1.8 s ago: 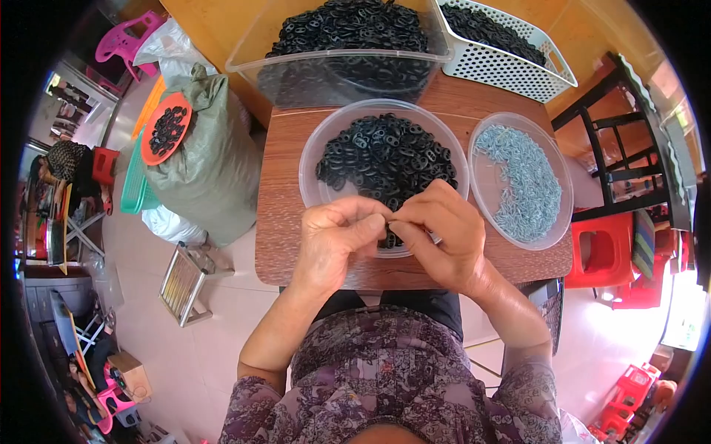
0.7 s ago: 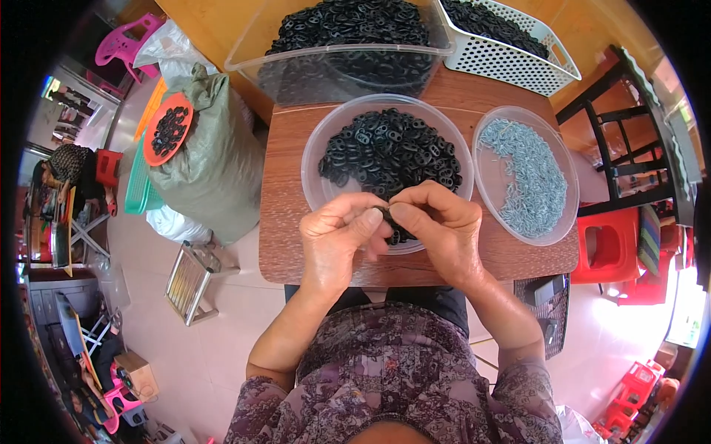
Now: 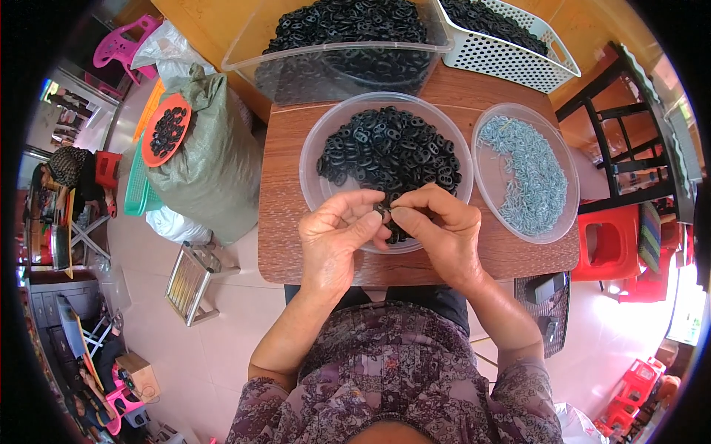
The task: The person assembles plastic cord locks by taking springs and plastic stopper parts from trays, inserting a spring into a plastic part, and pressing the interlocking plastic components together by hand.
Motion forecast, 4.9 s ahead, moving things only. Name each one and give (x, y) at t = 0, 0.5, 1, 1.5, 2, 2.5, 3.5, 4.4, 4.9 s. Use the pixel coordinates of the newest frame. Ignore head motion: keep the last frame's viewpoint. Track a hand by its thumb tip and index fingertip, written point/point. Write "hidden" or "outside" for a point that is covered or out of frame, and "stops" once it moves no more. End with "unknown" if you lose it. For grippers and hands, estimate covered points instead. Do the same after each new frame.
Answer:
black plastic cord lock plunger: (381, 210) (380, 212) (378, 212) (379, 214) (374, 207) (364, 203) (312, 220) (335, 229) (353, 227)
small metal spring: (388, 210) (386, 213) (385, 213) (383, 216) (380, 210) (367, 204) (317, 220) (341, 226) (358, 224)
black plastic cord lock housing: hidden hidden hidden hidden hidden hidden hidden (373, 196) (373, 211)
left hand: (378, 214)/(381, 197) (377, 214)/(378, 204) (376, 215)/(379, 204) (378, 217)/(380, 209) (371, 211)/(375, 201) (363, 204)/(366, 197) (308, 219)/(311, 212) (330, 231)/(332, 220) (348, 230)/(348, 213)
right hand: (402, 215)/(399, 207) (397, 217)/(392, 211) (395, 216)/(390, 210) (393, 219)/(394, 216) (393, 212)/(387, 207) (379, 203)/(378, 202) (376, 197)/(365, 189) (381, 194)/(372, 182) (385, 212)/(376, 195)

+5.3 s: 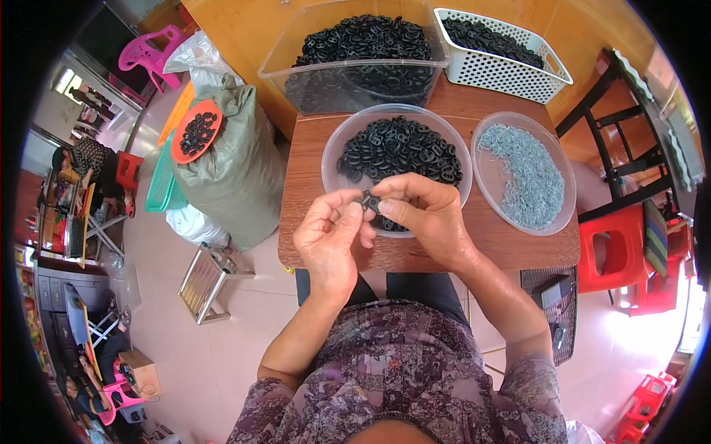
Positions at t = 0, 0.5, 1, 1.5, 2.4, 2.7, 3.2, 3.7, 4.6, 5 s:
black plastic cord lock plunger: (364, 204) (367, 206) (368, 204) (371, 200) (375, 198) (376, 197) (376, 196) (379, 198) stops
left hand: (356, 204)/(357, 192) (361, 207)/(364, 196) (362, 207)/(365, 195) (372, 210)/(367, 191) (373, 207)/(369, 188) (374, 205)/(371, 188) (377, 203)/(375, 185) (374, 203)/(374, 188) (375, 210)/(374, 187) (376, 212)/(374, 192)
right hand: (384, 208)/(376, 190) (390, 207)/(382, 198) (391, 195)/(381, 189) (392, 193)/(384, 189) (388, 195)/(381, 191) (389, 194)/(382, 189) (392, 199)/(386, 193) (391, 211)/(387, 195) (393, 215)/(387, 193) (391, 217)/(389, 194)

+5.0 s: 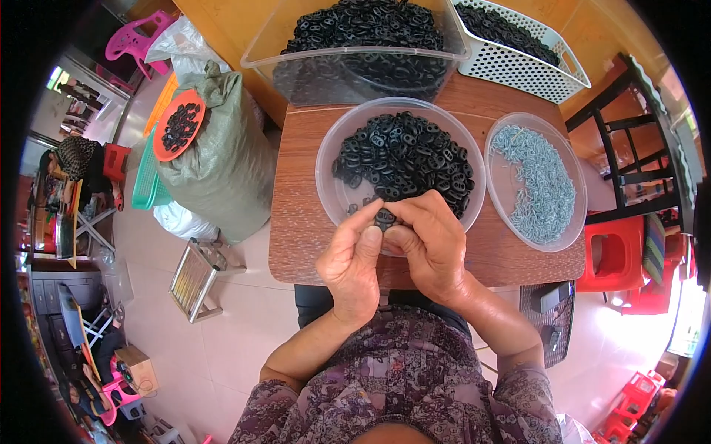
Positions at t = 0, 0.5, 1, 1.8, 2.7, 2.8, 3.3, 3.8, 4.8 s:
left hand: (379, 230)/(377, 205) (375, 230)/(377, 206) (374, 234)/(380, 210) (373, 229)/(374, 206) (377, 238)/(374, 213) (377, 240)/(375, 214) (369, 238)/(368, 215) (370, 242)/(372, 221) (341, 197)/(342, 182)
right hand: (395, 233)/(394, 208) (397, 230)/(395, 210) (400, 226)/(391, 212) (393, 240)/(394, 213) (392, 242)/(395, 217) (392, 240)/(394, 217) (385, 242)/(389, 215) (388, 241)/(393, 218) (462, 176)/(466, 163)

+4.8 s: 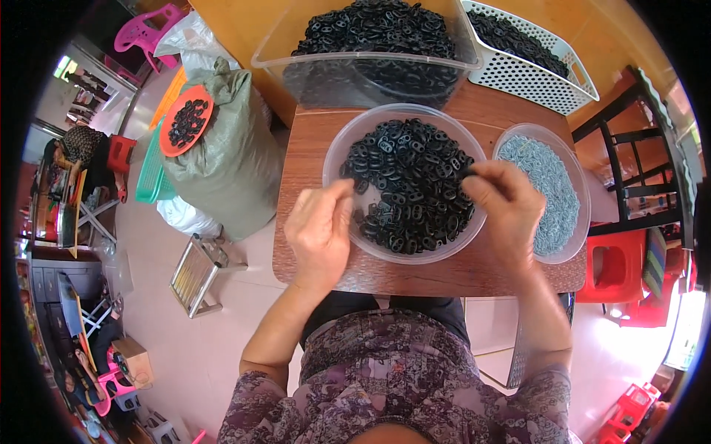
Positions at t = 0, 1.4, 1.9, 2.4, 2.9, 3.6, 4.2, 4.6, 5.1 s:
black plastic cord lock plunger: hidden hidden hidden hidden (381, 200) (387, 210) (392, 215) (391, 218) (390, 223)
small metal spring: hidden hidden hidden (493, 194) (432, 212) (404, 212) (398, 218) (398, 220) (394, 226)
left hand: (346, 200)/(348, 186) (361, 194)/(366, 189) (366, 198)/(373, 187) (360, 198)/(376, 192) (383, 199)/(384, 196) (384, 208)/(388, 203) (389, 215)/(393, 210) (388, 219)/(392, 213) (386, 223)/(390, 220)
right hand: (468, 184)/(473, 171) (511, 178)/(512, 174) (517, 187)/(521, 187) (498, 201)/(502, 197) (439, 217)/(442, 210) (410, 218)/(411, 202) (410, 223)/(409, 204) (406, 225)/(408, 205) (403, 226)/(401, 212)

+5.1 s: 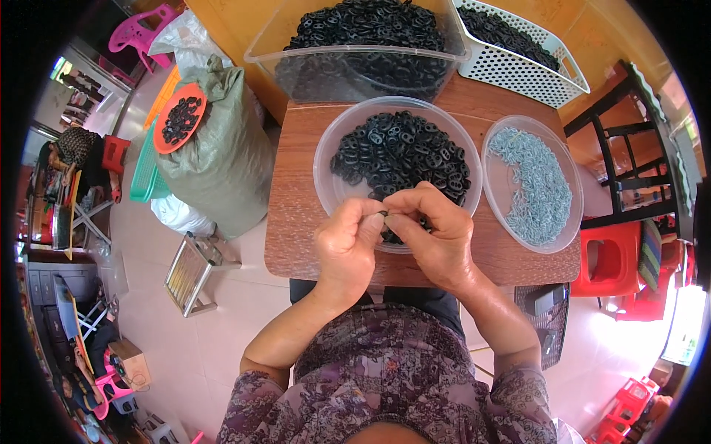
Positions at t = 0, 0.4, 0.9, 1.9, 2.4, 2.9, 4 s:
black plastic cord lock plunger: (382, 214) (378, 210) (355, 181) (357, 197) (360, 198) (368, 205) (371, 203)
small metal spring: (386, 216) (381, 214) (359, 184) (364, 197) (367, 198) hidden hidden
left hand: (378, 214)/(381, 211) (375, 210)/(378, 208) (351, 182)/(356, 178) (353, 196)/(355, 191) (354, 197)/(358, 191) (361, 206)/(362, 193) (369, 214)/(365, 193)
right hand: (395, 217)/(392, 203) (393, 214)/(395, 209) (376, 181)/(376, 180) (392, 212)/(395, 201) (386, 215)/(388, 202) (394, 203)/(388, 191) (395, 194)/(388, 189)

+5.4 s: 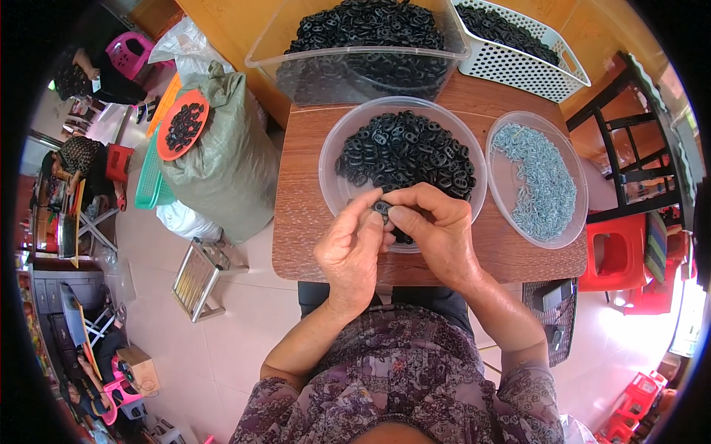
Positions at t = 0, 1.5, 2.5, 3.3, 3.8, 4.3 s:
black plastic cord lock plunger: (380, 208) (380, 211) (390, 216) (501, 108) hidden hidden
black plastic cord lock housing: (382, 210) (381, 213) (390, 217) (501, 109) hidden hidden
left hand: (377, 217)/(377, 192) (374, 221)/(371, 196) (386, 228)/(380, 204) (333, 175)/(345, 157) (333, 188)/(340, 163) (351, 194)/(361, 178)
right hand: (396, 214)/(391, 204) (390, 230)/(391, 203) (401, 226)/(401, 205) (509, 112)/(506, 100) (526, 40)/(529, 36) (512, 70)/(515, 61)

